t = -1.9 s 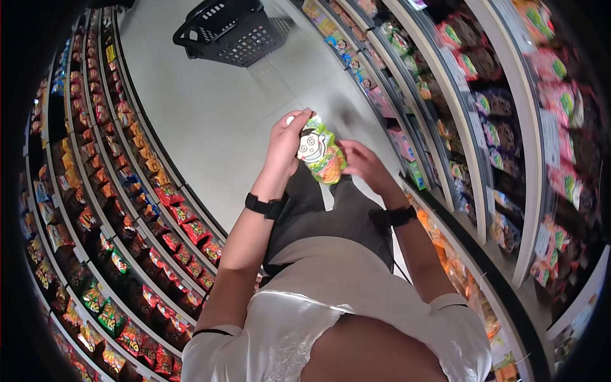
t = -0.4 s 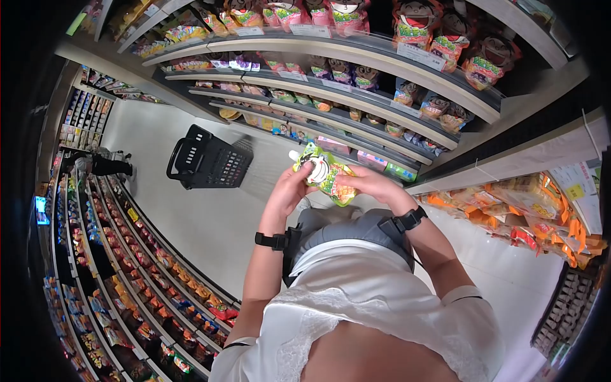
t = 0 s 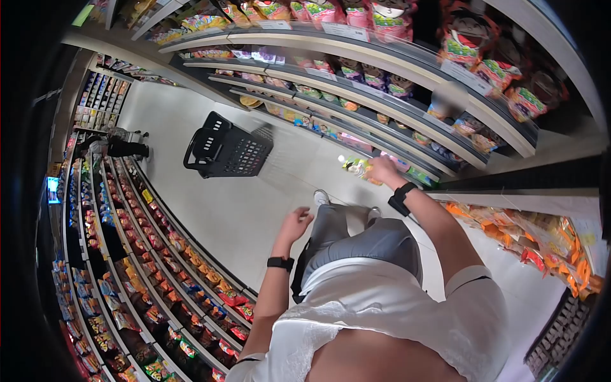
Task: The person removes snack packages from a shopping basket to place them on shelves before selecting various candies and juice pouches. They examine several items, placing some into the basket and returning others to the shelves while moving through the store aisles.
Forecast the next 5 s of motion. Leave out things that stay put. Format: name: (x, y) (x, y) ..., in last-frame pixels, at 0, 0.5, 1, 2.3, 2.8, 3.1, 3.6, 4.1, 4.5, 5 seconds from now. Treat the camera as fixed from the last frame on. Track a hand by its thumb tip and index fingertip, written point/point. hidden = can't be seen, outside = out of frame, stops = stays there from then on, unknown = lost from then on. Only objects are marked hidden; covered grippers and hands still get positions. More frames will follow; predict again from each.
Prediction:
left hand: (313, 216)/(309, 210) (292, 277)/(294, 278) (288, 244)/(287, 242) (281, 237)/(282, 240) (252, 241)/(255, 244) (254, 253)/(259, 255) (212, 215)/(216, 217) (191, 169)/(194, 169) (220, 148)/(222, 150) (245, 158)/(246, 159)
right hand: (365, 178)/(368, 167) (364, 105)/(371, 101) (370, 113)/(375, 112) (380, 204)/(383, 206) (314, 157)/(317, 160) (238, 149)/(241, 151) (183, 151)/(180, 146) (185, 147)/(193, 141) (198, 132)/(200, 128) (209, 129)/(212, 122)

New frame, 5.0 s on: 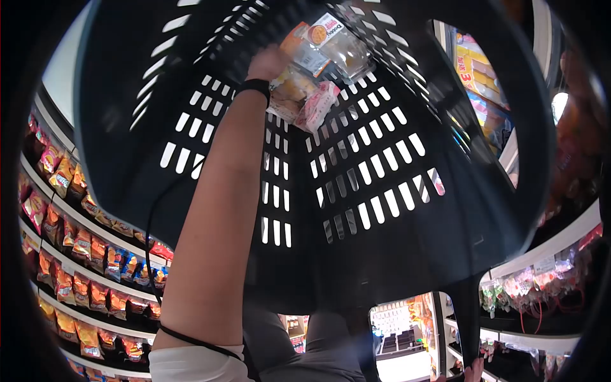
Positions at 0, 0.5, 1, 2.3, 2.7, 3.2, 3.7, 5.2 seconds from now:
black wheeled shopping basket: (310, 143) (364, 304) hidden outside hidden hidden hidden hidden
orange and white candy packet: (304, 50) (300, 94) hidden outside outside hidden hidden hidden
left hand: (289, 56)/(283, 51) (296, 105)/(290, 101) unknown
right hand: (446, 375)/(469, 366) outside/(463, 381) outside outside outside unknown

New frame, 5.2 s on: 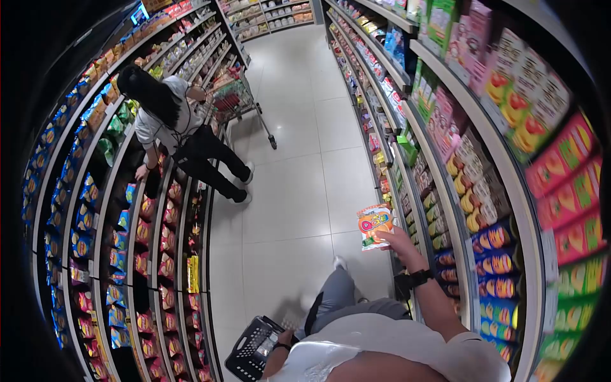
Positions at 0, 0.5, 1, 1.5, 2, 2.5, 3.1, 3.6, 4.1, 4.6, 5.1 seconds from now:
black wheeled shopping basket: (256, 350) (255, 267) (258, 182) (274, 123) (278, 104) (295, 83) (299, 76) (297, 77) (296, 73) (293, 74) (287, 76)
orange and white candy packet: (376, 227) (359, 132) (336, 87) (332, 65) (344, 58) (364, 69) (363, 65) (364, 67) (357, 60) (357, 60) hidden
left hand: (292, 327)/(293, 328) (278, 236)/(281, 238) (274, 166)/(277, 167) (292, 116)/(294, 122) (284, 103)/(286, 105) (283, 75)/(284, 75) (289, 65)/(289, 64) (286, 66)/(287, 64) (283, 64)/(285, 62) (271, 69)/(273, 68) (271, 69)/(272, 68)
right hand: (378, 233)/(375, 230) (359, 132)/(359, 135) (336, 83)/(336, 88) (333, 63)/(334, 67) (343, 59)/(344, 60) (362, 73)/(364, 75) (360, 67)/(365, 67) (362, 68)/(368, 68) (339, 63)/(341, 63) (338, 60)/(339, 62) (354, 76)/(356, 79)

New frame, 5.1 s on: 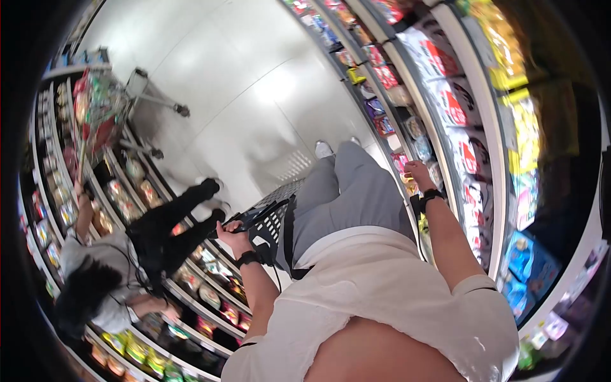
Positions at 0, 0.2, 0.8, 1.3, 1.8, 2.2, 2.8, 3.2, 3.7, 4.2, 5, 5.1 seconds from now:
black wheeled shopping basket: (267, 222) (266, 210) (288, 212) (311, 201) (324, 240) (332, 264) (352, 274) (353, 265) (347, 250) (341, 192) (334, 164) (332, 164)
clear bag of yellow sweets: hidden hidden hidden (316, 125) (316, 125) (316, 125) (316, 125) (316, 125) (316, 125) (316, 125) (311, 136) (313, 137)
left hand: (216, 222)/(224, 230) (210, 207)/(219, 218) (268, 177)/(266, 193) (342, 240)/(329, 233) (364, 248)/(352, 241) (354, 254)/(345, 259) (382, 285)/(376, 276) (353, 287)/(348, 281) (370, 283)/(363, 273) (397, 268)/(389, 263) (321, 127)/(314, 116) (320, 130)/(315, 120)
right hand: (404, 167)/(404, 165) (408, 189)/(407, 187) (407, 263)/(406, 260) (379, 310)/(377, 306) (380, 311)/(379, 305) (382, 312)/(381, 307) (355, 314)/(353, 309) (369, 310)/(368, 305) (379, 307)/(378, 301) (376, 267)/(373, 259) (381, 256)/(383, 255) (382, 256)/(383, 256)

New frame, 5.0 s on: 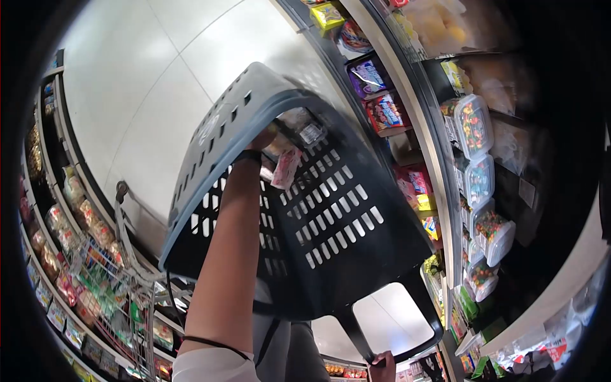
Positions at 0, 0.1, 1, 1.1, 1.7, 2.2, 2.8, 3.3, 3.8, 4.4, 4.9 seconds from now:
black wheeled shopping basket: (301, 201) (299, 200) (309, 226) (313, 232) (309, 227) (310, 228) (308, 226) (321, 240) (319, 254) (315, 243) (289, 216)
clear bag of yellow sweets: (275, 143) (278, 146) (284, 212) (261, 211) (445, 86) (444, 59) (446, 56) hidden hidden hidden hidden
clear tub of colorful candies: (472, 125) (472, 125) (472, 125) (472, 125) (472, 125) (472, 125) (472, 125) (474, 137) (527, 267) hidden hidden
left hand: (277, 135)/(265, 115) (276, 140)/(270, 121) (268, 336)/(301, 261) (317, 370)/(366, 256) (484, 97)/(516, 75) (483, 88)/(500, 59) (472, 105)/(470, 61) (478, 146)/(485, 138) (527, 304)/(563, 291) (520, 284)/(527, 271) (500, 245)/(513, 240)
right hand: (374, 362)/(378, 359) (375, 361)/(378, 361) (383, 372)/(380, 376) (383, 372)/(381, 376) (380, 375)/(380, 379) (377, 372)/(377, 375) (376, 371)/(376, 374) (377, 373)/(376, 376) (379, 372)/(377, 374) (374, 371)/(373, 371) (375, 367)/(376, 367)

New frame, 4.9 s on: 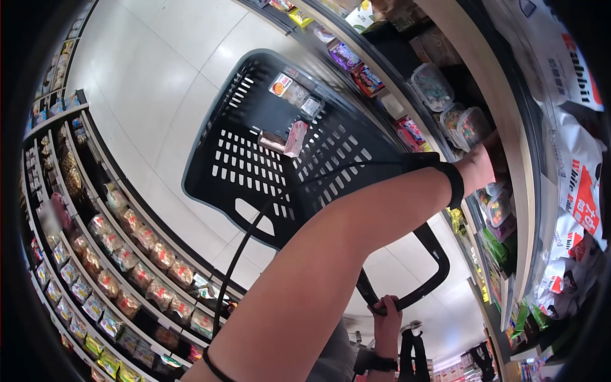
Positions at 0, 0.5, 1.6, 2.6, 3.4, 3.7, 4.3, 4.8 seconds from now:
black wheeled shopping basket: (286, 148) (299, 159) (309, 163) (304, 164) stops
left hand: (489, 148)/(500, 141) (397, 7)/outside (431, 33)/(449, 22) (395, 25)/(420, 4) (453, 54)/(467, 39) (453, 51)/(467, 38) unknown
right hand: (386, 299)/(387, 300) (385, 294)/(386, 294) (381, 291)/(381, 290) stops

